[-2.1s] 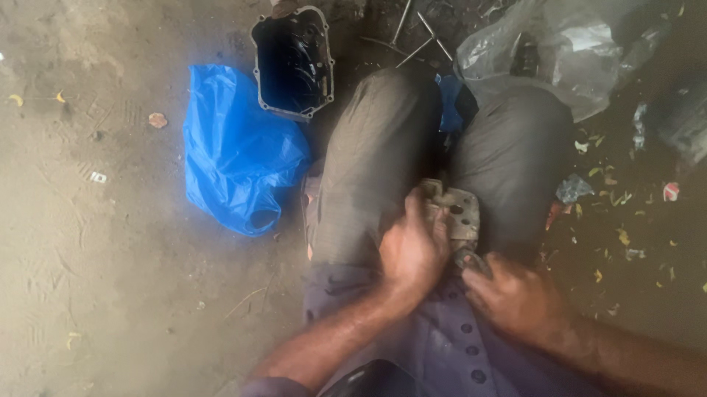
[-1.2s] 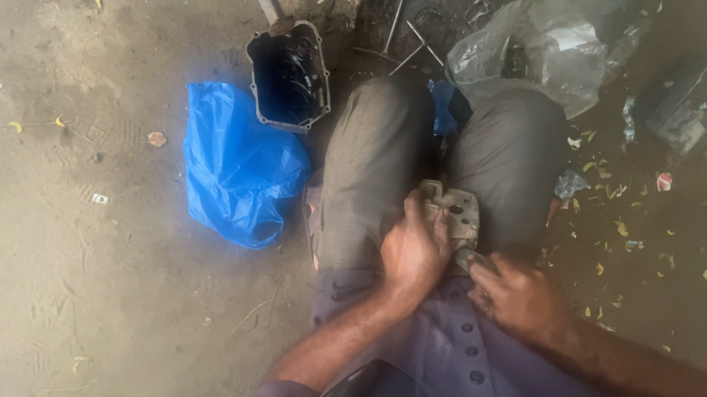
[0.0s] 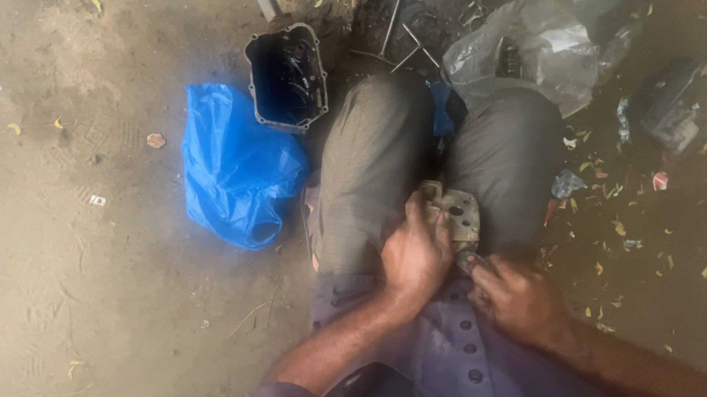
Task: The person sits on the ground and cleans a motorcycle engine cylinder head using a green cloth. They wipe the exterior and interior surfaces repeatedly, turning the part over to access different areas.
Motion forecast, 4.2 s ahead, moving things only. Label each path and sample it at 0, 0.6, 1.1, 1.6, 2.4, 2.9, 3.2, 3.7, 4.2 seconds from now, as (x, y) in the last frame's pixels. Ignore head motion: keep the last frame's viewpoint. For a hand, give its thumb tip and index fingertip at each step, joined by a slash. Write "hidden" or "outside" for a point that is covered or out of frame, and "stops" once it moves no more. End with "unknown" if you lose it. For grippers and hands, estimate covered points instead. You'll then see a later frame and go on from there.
metal engine cylinder head: (452, 218) (451, 219) (454, 221) (452, 222) (452, 220) (450, 218) (451, 217) (466, 218) (477, 216)
green cloth: (472, 264) (471, 262) (473, 266) (474, 263) (473, 261) (476, 268) (487, 275) (507, 275) (540, 263)
left hand: (443, 217)/(417, 191) (442, 219)/(417, 193) (445, 222)/(419, 193) (444, 220)/(418, 192) (443, 216)/(420, 191) (439, 214)/(415, 190) (438, 213)/(415, 188) (452, 206)/(427, 186) (437, 188)/(443, 185)
right hand: (475, 292)/(471, 266) (474, 294)/(476, 263) (473, 288)/(465, 268) (473, 296)/(468, 264) (480, 292)/(476, 266) (486, 298)/(485, 270) (489, 295)/(488, 265) (508, 289)/(504, 265) (544, 283)/(537, 252)

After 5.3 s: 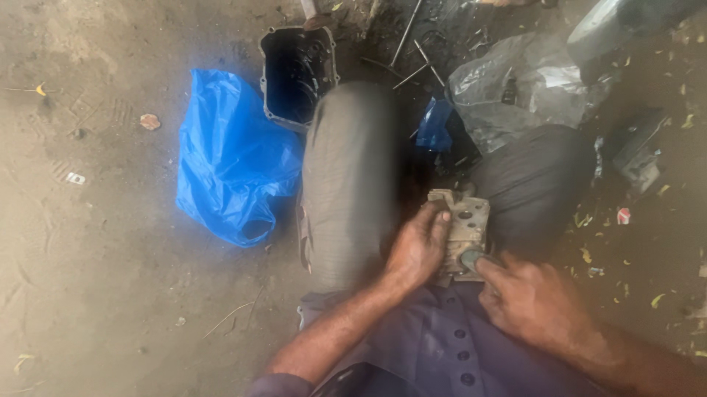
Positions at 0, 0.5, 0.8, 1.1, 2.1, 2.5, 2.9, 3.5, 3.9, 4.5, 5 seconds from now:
green cloth: (476, 260) (472, 258) (464, 262) (466, 259) (466, 259) (470, 263) (466, 265) (465, 263) (461, 268) (459, 263) (463, 269)
left hand: (445, 214)/(442, 203) (446, 212)/(433, 199) (444, 218)/(435, 204) (445, 214)/(435, 199) (440, 213)/(426, 198) (443, 229)/(429, 212) (438, 248)/(439, 222) (441, 220)/(432, 201) (441, 219)/(433, 199) (441, 217)/(432, 198) (439, 227)/(429, 207)
right hand: (484, 292)/(475, 259) (472, 285)/(463, 260) (465, 282)/(457, 268) (463, 283)/(460, 268) (467, 292)/(466, 261) (467, 290)/(460, 264) (464, 286)/(459, 268) (467, 289)/(461, 264) (457, 286)/(456, 271) (454, 284)/(456, 270) (464, 299)/(461, 271)

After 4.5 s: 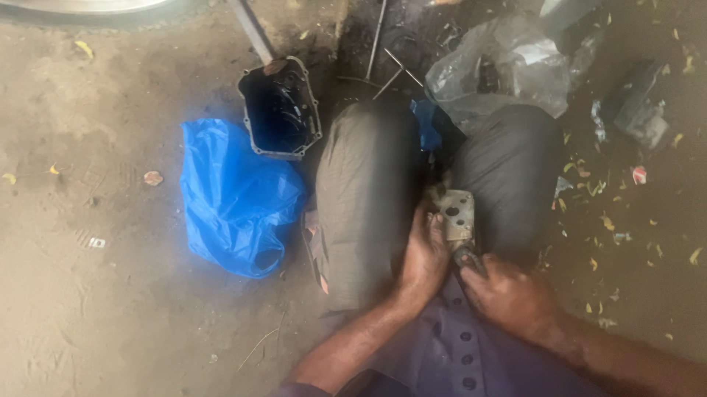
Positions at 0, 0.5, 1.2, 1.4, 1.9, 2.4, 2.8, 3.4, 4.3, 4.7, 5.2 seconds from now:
left hand: (440, 220)/(429, 202) (440, 230)/(428, 211) (412, 236)/(423, 211) (433, 248)/(436, 219) (438, 244)/(435, 216) (443, 231)/(437, 218) (440, 229)/(433, 211) (439, 231)/(432, 211) (435, 229)/(425, 211) stops
right hand: (466, 282)/(467, 268) (479, 296)/(471, 268) (470, 285)/(461, 264) (469, 286)/(461, 262) (467, 289)/(463, 263) (468, 288)/(458, 271) (463, 288)/(455, 265) stops

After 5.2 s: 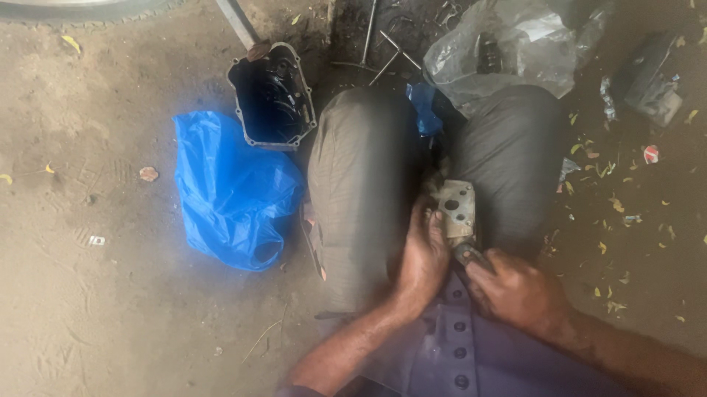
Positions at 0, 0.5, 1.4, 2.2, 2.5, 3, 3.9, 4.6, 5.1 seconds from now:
metal engine cylinder head: (454, 211) (454, 213) (448, 213) (503, 140) (524, 143) (491, 164) (473, 205) (469, 213) (472, 214)
green cloth: (472, 257) (475, 260) (511, 249) (533, 201) hidden hidden (569, 242) (553, 281) (543, 298)
left hand: (441, 221)/(432, 204) (439, 225)/(424, 207) (427, 195)/(421, 186) (481, 146)/(427, 120) (510, 163)/(467, 122) (441, 137)/(468, 140) (446, 174)/(454, 170) (439, 184)/(457, 186) (443, 181)/(455, 182)
right hand: (472, 283)/(466, 258) (471, 288)/(470, 266) (513, 264)/(500, 239) (561, 138)/(517, 130) (567, 130)/(517, 117) (527, 150)/(502, 122) (571, 253)/(558, 230) (561, 287)/(545, 266) (560, 295)/(540, 287)

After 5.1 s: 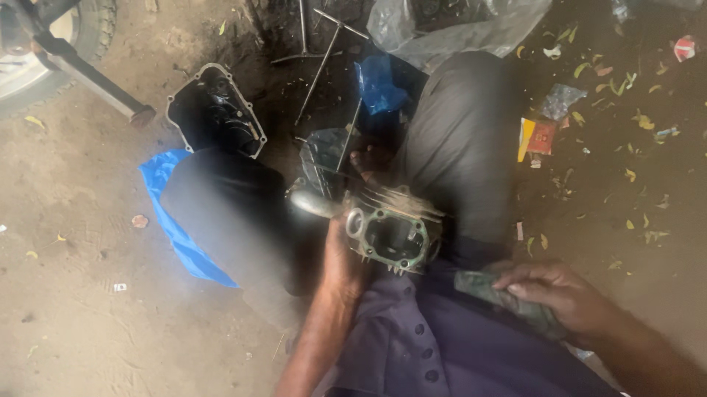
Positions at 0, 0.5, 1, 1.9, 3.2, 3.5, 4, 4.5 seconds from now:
metal engine cylinder head: (390, 230) (397, 235) (408, 236) (426, 245) (429, 240) (426, 236) (426, 237) (433, 238)
green cloth: (503, 296) (505, 284) (487, 278) (496, 285) (482, 276) (482, 275) (487, 281) (486, 280)
left hand: (346, 205)/(372, 195) (352, 216)/(373, 206) (358, 213)/(384, 208) (372, 232)/(388, 220) (368, 229)/(388, 221) (371, 222)/(392, 219) (380, 221)/(393, 217) (378, 225)/(392, 220)
right hand: (514, 294)/(494, 287) (518, 309)/(503, 283) (490, 311)/(481, 276) (496, 307)/(494, 287) (474, 286)/(477, 279) (475, 290)/(479, 282) (482, 295)/(490, 285) (478, 293)/(485, 288)

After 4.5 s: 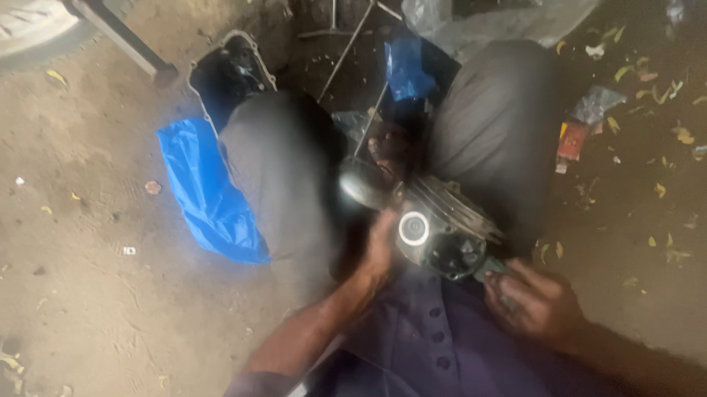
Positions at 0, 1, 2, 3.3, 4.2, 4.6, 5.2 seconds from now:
green cloth: (496, 276) (493, 276) (479, 273) (482, 274) (486, 276) (486, 273) (486, 280)
left hand: (388, 213)/(403, 209) (391, 200)/(407, 200) (404, 189)/(424, 193) stops
right hand: (487, 288)/(495, 283) (485, 287)/(493, 283) (471, 280)/(474, 265) (472, 283)/(477, 278) (474, 286)/(480, 279) (476, 286)/(484, 277) (478, 290)/(484, 283)

